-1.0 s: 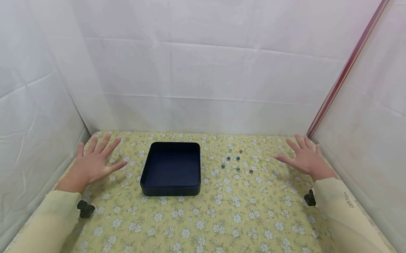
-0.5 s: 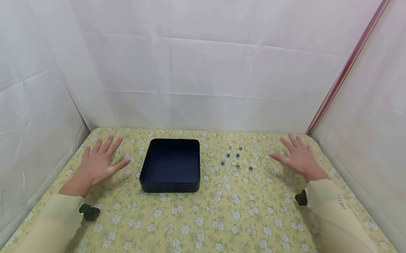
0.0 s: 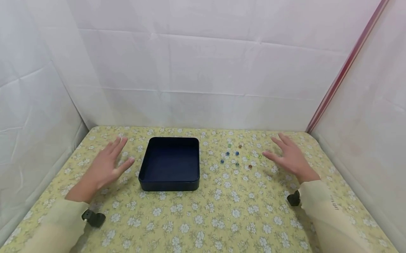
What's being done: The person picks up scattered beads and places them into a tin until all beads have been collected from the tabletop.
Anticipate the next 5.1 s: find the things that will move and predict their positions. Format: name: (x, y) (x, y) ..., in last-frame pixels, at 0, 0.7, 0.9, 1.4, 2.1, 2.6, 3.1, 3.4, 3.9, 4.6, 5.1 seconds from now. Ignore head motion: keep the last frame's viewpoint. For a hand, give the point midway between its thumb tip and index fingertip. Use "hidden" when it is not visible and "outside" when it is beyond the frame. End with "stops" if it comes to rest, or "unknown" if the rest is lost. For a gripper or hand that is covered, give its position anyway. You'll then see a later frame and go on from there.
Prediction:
yellow glass bead: (260, 156) (260, 156) (260, 156) (260, 156) (260, 156) (260, 156) (260, 156) (260, 156) (259, 156) (258, 156) (252, 155)
left hand: (131, 148) (140, 155) (142, 159) (145, 165) (146, 167) stops

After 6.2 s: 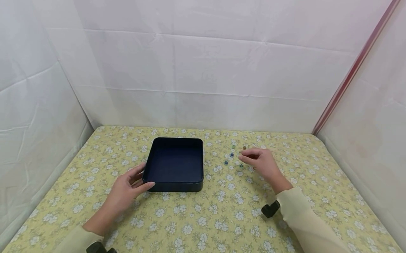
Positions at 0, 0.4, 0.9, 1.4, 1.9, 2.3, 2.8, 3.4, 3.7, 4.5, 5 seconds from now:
yellow glass bead: (240, 154) (231, 154) (223, 155) (215, 154) (208, 153) (201, 151) (194, 150) (186, 148) (182, 148) (171, 147) (168, 147)
right hand: (233, 154) (225, 154) (217, 154) (209, 153) (203, 153) (197, 151) (190, 151) (183, 149) (179, 149) (168, 148) (165, 148)

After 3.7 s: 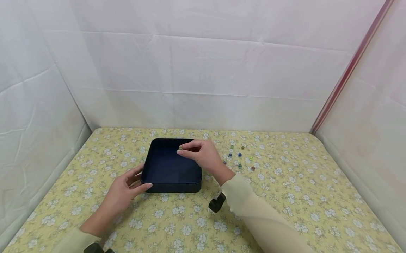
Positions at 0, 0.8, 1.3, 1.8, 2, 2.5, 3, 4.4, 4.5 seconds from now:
yellow glass bead: (180, 148) (170, 148) (166, 148) (164, 150) (162, 153) (160, 154) (160, 155) (186, 180) (186, 180)
right hand: (177, 149) (166, 149) (163, 149) (161, 151) (159, 153) (157, 155) (158, 156) (161, 153) (162, 153)

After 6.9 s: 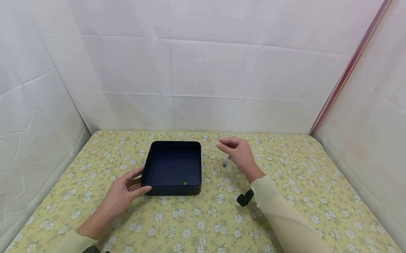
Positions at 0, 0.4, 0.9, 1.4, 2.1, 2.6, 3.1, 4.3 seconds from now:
right hand: (213, 143) (224, 141) (233, 144) (238, 148) (243, 154) (244, 157) stops

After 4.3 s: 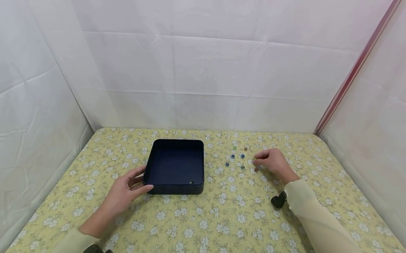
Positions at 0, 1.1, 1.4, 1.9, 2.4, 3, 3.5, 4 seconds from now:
yellow-green glass bead: (256, 160) (254, 156) (252, 155) (247, 154) (243, 155) (235, 155) (226, 155) (219, 155)
right hand: (247, 158) (246, 156) (244, 154) (239, 154) (235, 154) (228, 155) (220, 154) (213, 154)

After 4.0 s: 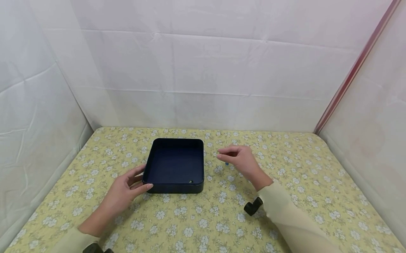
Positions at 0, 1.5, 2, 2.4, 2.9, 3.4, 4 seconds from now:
yellow-green glass bead: (219, 154) (190, 152) (184, 151) (177, 151) (168, 151) (165, 153) (163, 157)
right hand: (213, 153) (187, 153) (181, 151) (174, 152) (166, 152) (163, 154) (160, 158)

